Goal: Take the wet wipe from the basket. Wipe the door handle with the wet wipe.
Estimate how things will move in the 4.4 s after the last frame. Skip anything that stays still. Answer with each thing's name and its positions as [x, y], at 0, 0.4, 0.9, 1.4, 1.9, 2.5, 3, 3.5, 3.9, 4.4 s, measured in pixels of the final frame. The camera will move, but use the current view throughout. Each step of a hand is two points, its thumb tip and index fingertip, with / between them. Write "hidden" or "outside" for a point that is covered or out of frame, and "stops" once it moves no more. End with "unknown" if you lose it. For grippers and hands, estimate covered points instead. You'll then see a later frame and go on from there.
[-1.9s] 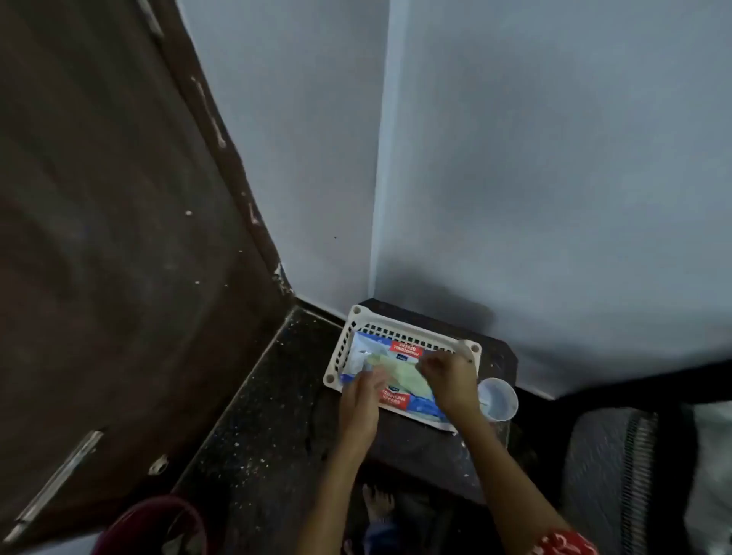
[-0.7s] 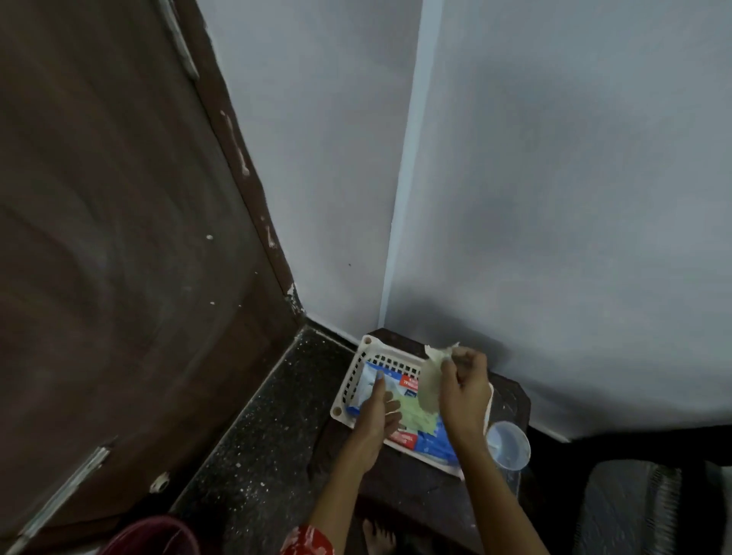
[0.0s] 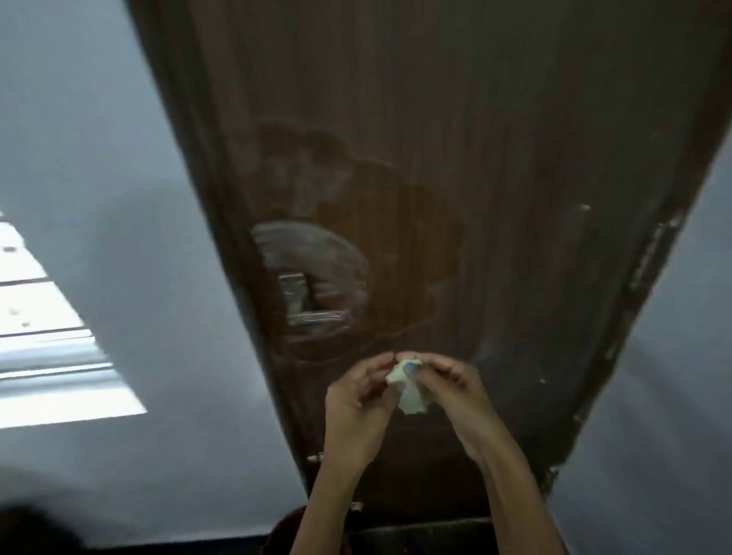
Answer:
pale green wet wipe: [408, 386] [323, 350] [364, 325] [352, 322] [329, 324] [329, 309] [314, 317] [313, 333] [348, 314] [315, 311]
left hand: [404, 386]/[401, 355] [297, 336]/[320, 342] [297, 321]/[322, 331] [292, 313]/[333, 325] [288, 318]/[332, 324] [285, 314]/[325, 328] [291, 307]/[318, 319] [286, 302]/[314, 316] [289, 306]/[318, 322] [283, 307]/[314, 321]
right hand: [408, 372]/[399, 361] [323, 346]/[320, 333] [368, 321]/[375, 308] [352, 321]/[355, 305] [328, 335]/[327, 317] [323, 314]/[328, 303] [309, 323]/[314, 313] [315, 325]/[311, 318] [351, 309]/[357, 300] [311, 315]/[310, 302]

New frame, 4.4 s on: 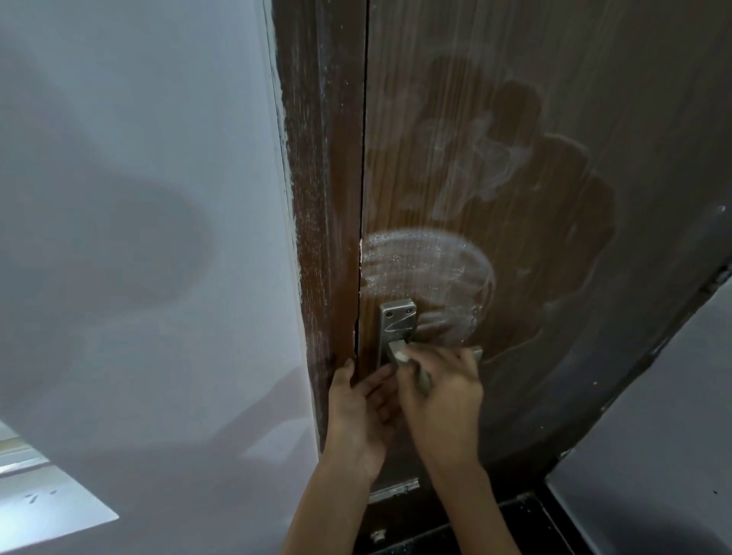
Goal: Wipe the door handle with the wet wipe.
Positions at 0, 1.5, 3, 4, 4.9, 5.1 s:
pale green wet wipe: [405, 356] [385, 329] [382, 309] [376, 375] [409, 345] [404, 388]
left hand: [352, 356]/[398, 369] [327, 352]/[374, 365] [314, 337]/[358, 340] [287, 331]/[344, 332] [321, 338]/[369, 341] [338, 340]/[379, 343]
right hand: [407, 366]/[404, 346] [392, 344]/[386, 326] [386, 332]/[390, 304] [379, 384]/[381, 370] [408, 360]/[415, 341] [414, 379]/[421, 370]

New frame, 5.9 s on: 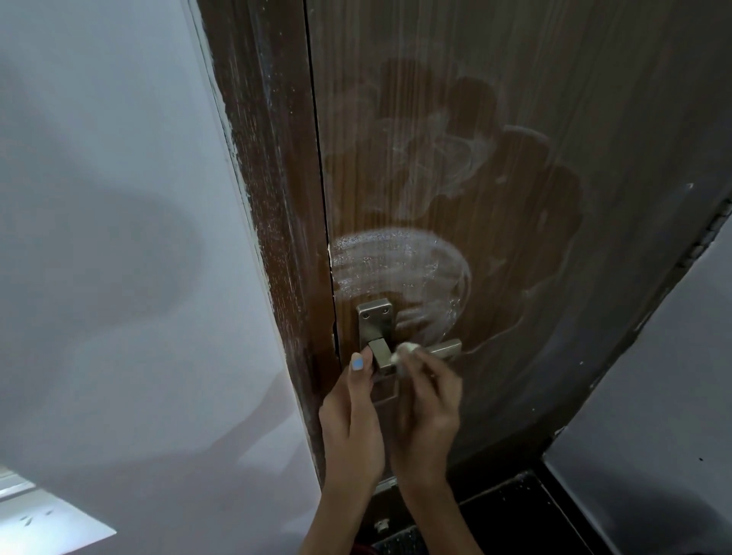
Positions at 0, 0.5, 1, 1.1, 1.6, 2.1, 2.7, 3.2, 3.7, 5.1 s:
pale green wet wipe: [404, 352] [397, 356] [403, 355] [404, 355] [395, 355] [399, 360] [403, 354] [406, 356] [394, 390] [425, 343]
left hand: [359, 365]/[376, 342] [385, 370]/[384, 345] [392, 365]/[381, 350] [391, 366]/[380, 349] [392, 369]/[386, 352] [317, 372]/[370, 363] [334, 367]/[379, 365] [343, 370]/[387, 371] [328, 386]/[369, 380] [336, 382]/[380, 381]
right hand: [396, 378]/[398, 351] [386, 391]/[389, 363] [416, 384]/[403, 356] [412, 383]/[403, 355] [402, 393]/[395, 361] [406, 383]/[400, 364] [415, 364]/[405, 345] [416, 375]/[409, 352] [395, 383]/[385, 369] [434, 360]/[429, 342]

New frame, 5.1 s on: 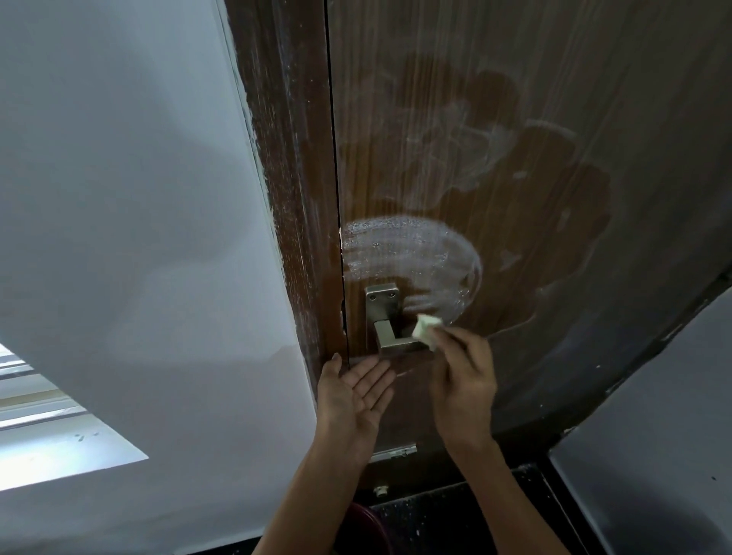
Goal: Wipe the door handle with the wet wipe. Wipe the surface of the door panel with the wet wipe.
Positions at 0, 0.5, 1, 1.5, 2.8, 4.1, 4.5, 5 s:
pale green wet wipe: [427, 330] [445, 328] [386, 317] [378, 315] [392, 351] [403, 214] [377, 194] [372, 228]
left hand: [340, 356]/[381, 359] [334, 355]/[376, 357] [328, 356]/[374, 359] [331, 356]/[373, 358] [348, 340]/[382, 345] [284, 205]/[247, 155] stops
right hand: [434, 346]/[431, 329] [446, 364]/[430, 330] [393, 335]/[382, 328] [390, 324]/[375, 310] [396, 384]/[385, 353] [402, 245]/[403, 217] [380, 226]/[376, 199] [379, 246]/[373, 231]

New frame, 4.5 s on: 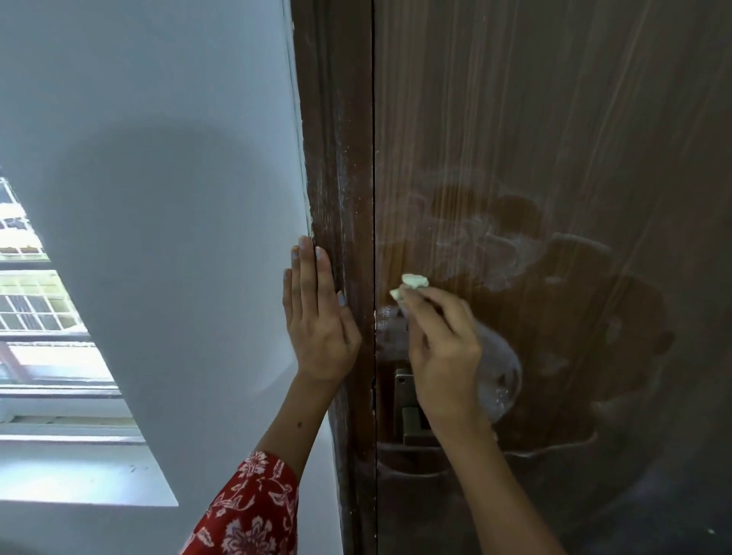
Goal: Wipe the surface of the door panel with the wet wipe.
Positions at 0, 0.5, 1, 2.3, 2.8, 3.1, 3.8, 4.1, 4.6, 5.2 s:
pale green wet wipe: [409, 285] [403, 314] [383, 314] [413, 343] [422, 338] [414, 345] [426, 353] [448, 350] [448, 331] [484, 348]
left hand: [332, 287]/[309, 247] [332, 288]/[311, 246] [331, 289]/[310, 247] [335, 291]/[311, 253] [339, 295]/[319, 259] stops
right hand: [410, 313]/[409, 289] [408, 331]/[405, 316] [390, 342]/[385, 324] [421, 370]/[418, 347] [424, 372]/[425, 343] [418, 374]/[417, 347] [436, 376]/[434, 353] [454, 375]/[454, 351] [460, 355]/[458, 332] [488, 369]/[491, 349]

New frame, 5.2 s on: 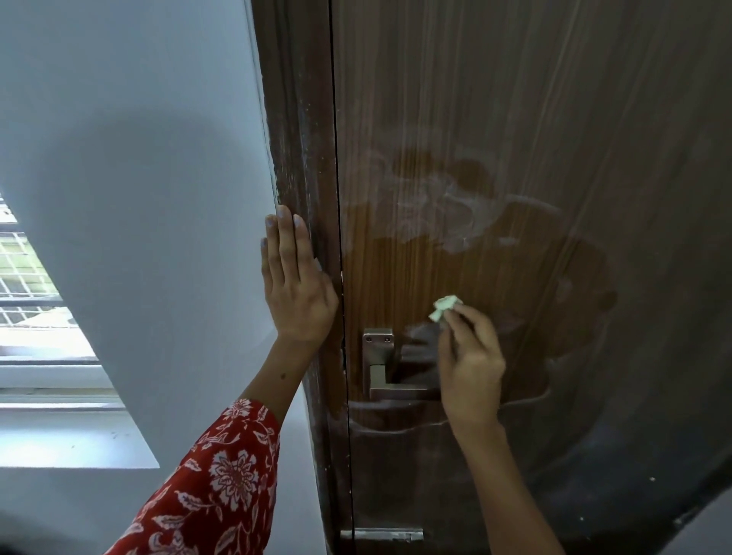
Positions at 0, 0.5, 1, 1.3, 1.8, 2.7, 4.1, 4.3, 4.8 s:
pale green wet wipe: [445, 307] [440, 315] [421, 311] [418, 320] [473, 318] [528, 318] [375, 198] [349, 183] [465, 304]
left hand: [310, 255]/[288, 216] [309, 255]/[289, 217] [311, 256]/[289, 216] [328, 246]/[309, 204] [329, 250]/[312, 208] stops
right hand: [448, 326]/[452, 308] [442, 331]/[444, 318] [428, 336]/[426, 319] [428, 340]/[427, 325] [473, 333]/[475, 320] [525, 322]/[533, 313] [382, 220]/[379, 196] [351, 215]/[352, 184] [479, 326]/[482, 315]

